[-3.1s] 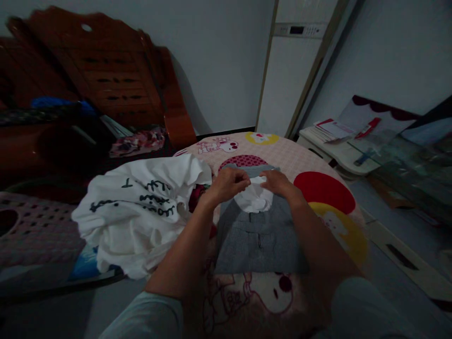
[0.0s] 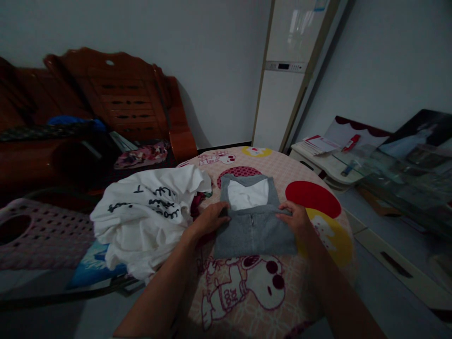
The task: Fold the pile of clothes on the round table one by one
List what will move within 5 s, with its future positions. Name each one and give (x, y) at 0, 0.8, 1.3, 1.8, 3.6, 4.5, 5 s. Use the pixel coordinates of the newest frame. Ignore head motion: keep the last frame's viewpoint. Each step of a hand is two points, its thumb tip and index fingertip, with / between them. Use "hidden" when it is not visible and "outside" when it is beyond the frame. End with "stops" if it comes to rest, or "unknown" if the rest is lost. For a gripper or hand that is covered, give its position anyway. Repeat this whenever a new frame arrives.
gray top with white collar: (253, 217) (253, 217) (251, 208) stops
left hand: (228, 220)/(231, 212) (231, 212)/(229, 208) (230, 194)/(233, 183) (247, 214)/(248, 201) (218, 208)/(222, 198) (223, 184)/(224, 184) (228, 175)/(224, 175)
right hand: (276, 216)/(278, 212) (280, 216)/(277, 205) (271, 195)/(269, 187) (256, 206)/(252, 198) unknown

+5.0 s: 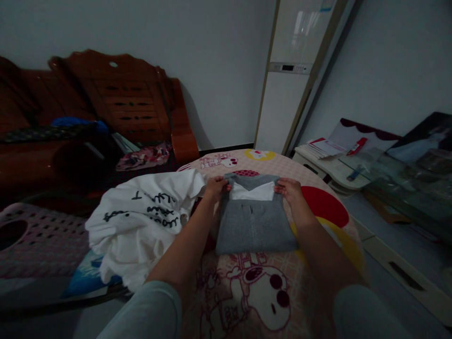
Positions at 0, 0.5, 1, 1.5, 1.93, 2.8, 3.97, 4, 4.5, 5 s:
gray top with white collar: (254, 215) (255, 226) (256, 227) (254, 227) (253, 227) (254, 226) (255, 227) (255, 227) (311, 202) (323, 197)
left hand: (230, 180)/(227, 180) (217, 213)/(220, 212) (223, 209)/(226, 203) (245, 217)/(244, 203) (221, 202)/(220, 197) (226, 201)/(222, 207) (226, 219)/(224, 222) (226, 218)/(223, 220) (283, 175)/(284, 174) (292, 199)/(296, 188)
right hand: (275, 181)/(279, 179) (290, 212)/(287, 211) (286, 209)/(283, 207) (263, 213)/(261, 202) (276, 206)/(272, 198) (278, 204)/(281, 199) (281, 215)/(280, 213) (282, 216)/(281, 213) (332, 213)/(332, 213) (335, 214)/(344, 209)

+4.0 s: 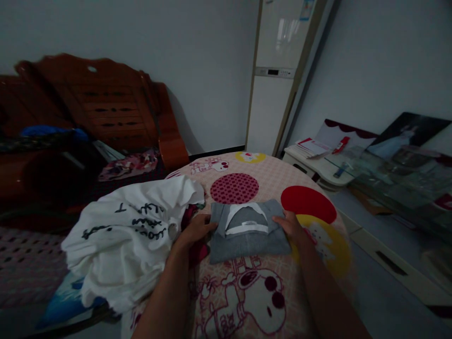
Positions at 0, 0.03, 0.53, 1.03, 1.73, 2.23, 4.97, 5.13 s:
gray top with white collar: (248, 231) (248, 231) (300, 201) (311, 196) (302, 194) stops
white T-shirt with black lettering: (133, 228) (133, 228) (133, 228) (133, 228) (133, 228) (133, 228) (228, 204) (227, 202)
left hand: (219, 224)/(217, 228) (219, 223)/(216, 226) (273, 177)/(274, 176) (283, 200)/(286, 189) (227, 208)/(227, 198) (215, 200)/(217, 189) (261, 224)/(265, 227) (230, 204)/(232, 199)
right hand: (273, 216)/(272, 214) (274, 217)/(273, 214) (320, 211)/(321, 211) (323, 211)/(332, 206) (241, 202)/(239, 201) (240, 202)/(239, 202) (268, 192)/(269, 188) (265, 194)/(266, 188)

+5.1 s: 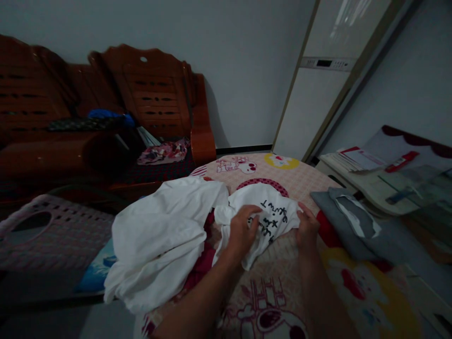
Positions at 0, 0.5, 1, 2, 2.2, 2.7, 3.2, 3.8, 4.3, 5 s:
white T-shirt with black lettering: (257, 218) (253, 221) (247, 215) (257, 217) (254, 212) (263, 210) (263, 215) (267, 215) (264, 215) (268, 215)
left hand: (258, 219)/(261, 213) (242, 219)/(235, 218) (224, 195)/(227, 201) (226, 197)/(229, 200) (224, 197)/(226, 196) (238, 209)/(237, 203) (235, 204)/(235, 189) (242, 207)/(244, 191) (244, 209)/(246, 206) (245, 213)/(240, 191)
right hand: (297, 211)/(299, 203) (282, 208)/(292, 188) (267, 229)/(259, 211) (279, 224)/(280, 223) (262, 237)/(264, 203) (283, 213)/(281, 211) (300, 212)/(300, 210) (250, 228)/(245, 220) (282, 214)/(279, 210) (298, 214)/(292, 207)

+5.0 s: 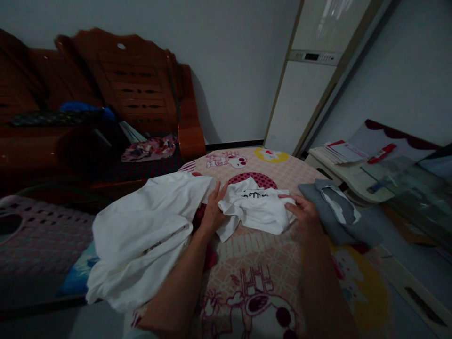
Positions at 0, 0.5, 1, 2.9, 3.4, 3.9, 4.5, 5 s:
white T-shirt with black lettering: (257, 207) (270, 204) (281, 221) (273, 216) (266, 234) (265, 231) (256, 230) (256, 231)
left hand: (234, 207)/(229, 186) (232, 206)/(234, 199) (221, 181)/(223, 171) (215, 230)/(218, 220) (196, 252)/(207, 235) (241, 217)/(245, 215) (211, 182)/(213, 173) (235, 214)/(234, 200)
right hand: (285, 205)/(280, 198) (336, 191)/(331, 189) outside (350, 225)/(342, 225) (347, 243)/(345, 239) (275, 221)/(273, 214) stops

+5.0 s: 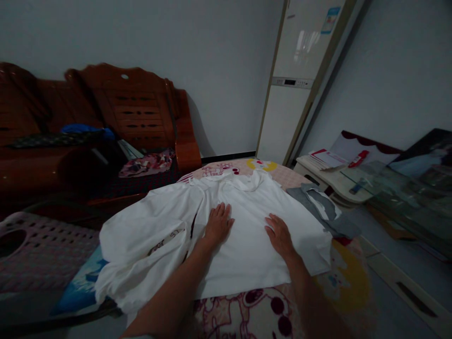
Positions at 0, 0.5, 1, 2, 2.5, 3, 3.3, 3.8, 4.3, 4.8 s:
left hand: (231, 220)/(230, 206) (233, 220)/(236, 210) (233, 220)/(236, 210) (235, 221)/(239, 212) (235, 221)/(240, 213) (236, 222)/(240, 212) (236, 222)/(240, 212) (238, 222)/(244, 215) (231, 217)/(230, 206) (225, 234)/(228, 220)
right hand: (268, 224)/(265, 218) (283, 191)/(280, 190) (276, 190)/(276, 195) (264, 190)/(263, 181) (250, 179)/(250, 169) (275, 195)/(274, 191) (289, 203)/(291, 206) (291, 197)/(292, 196) (293, 199)/(296, 195) (318, 231)/(325, 230)

